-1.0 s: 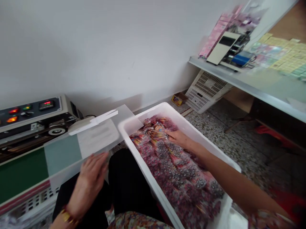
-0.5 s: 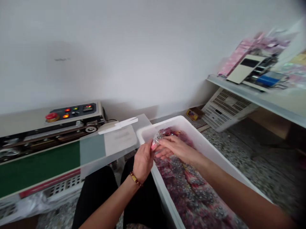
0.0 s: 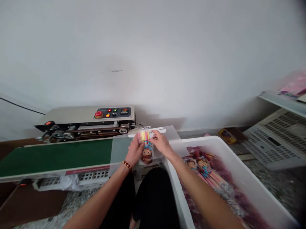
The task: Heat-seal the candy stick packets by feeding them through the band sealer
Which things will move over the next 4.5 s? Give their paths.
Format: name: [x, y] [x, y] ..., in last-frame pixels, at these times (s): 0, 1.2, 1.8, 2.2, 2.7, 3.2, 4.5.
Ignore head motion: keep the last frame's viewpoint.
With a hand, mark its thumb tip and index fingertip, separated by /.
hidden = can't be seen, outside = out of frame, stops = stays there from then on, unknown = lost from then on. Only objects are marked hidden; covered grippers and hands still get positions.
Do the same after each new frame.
stack of candy stick packets: [147, 146] [144, 147] [146, 147] [147, 147] [138, 147] [144, 147] [146, 147]
candy stick packet with cartoon figure: hidden [116, 147] [65, 150] [65, 150] hidden hidden hidden
candy stick packet with cartoon figure: hidden hidden hidden [132, 146] [110, 148] [69, 150] hidden
left hand: [144, 143]/[139, 133] [115, 148]/[119, 140] [137, 146]/[141, 139] [133, 146]/[137, 138] [112, 147]/[116, 141] [131, 146]/[134, 140] [132, 148]/[135, 139]
right hand: [149, 140]/[150, 132] [145, 144]/[143, 137] [146, 145]/[145, 138] [145, 146]/[143, 138] [135, 143]/[133, 137] [144, 144]/[143, 138] [144, 136]/[139, 134]

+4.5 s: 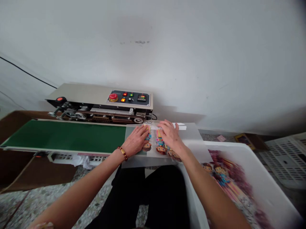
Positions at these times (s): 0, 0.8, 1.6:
stack of candy stick packets: [162, 142] [162, 142] [154, 140]
candy stick packet with cartoon figure: [147, 139] [92, 132] [92, 132]
candy stick packet with cartoon figure: hidden [152, 140] [109, 133]
left hand: [147, 141]/[150, 131] [150, 141]/[154, 132] [133, 136]/[138, 130]
right hand: [162, 130]/[156, 127] [159, 135]/[155, 130] [153, 133]/[151, 129]

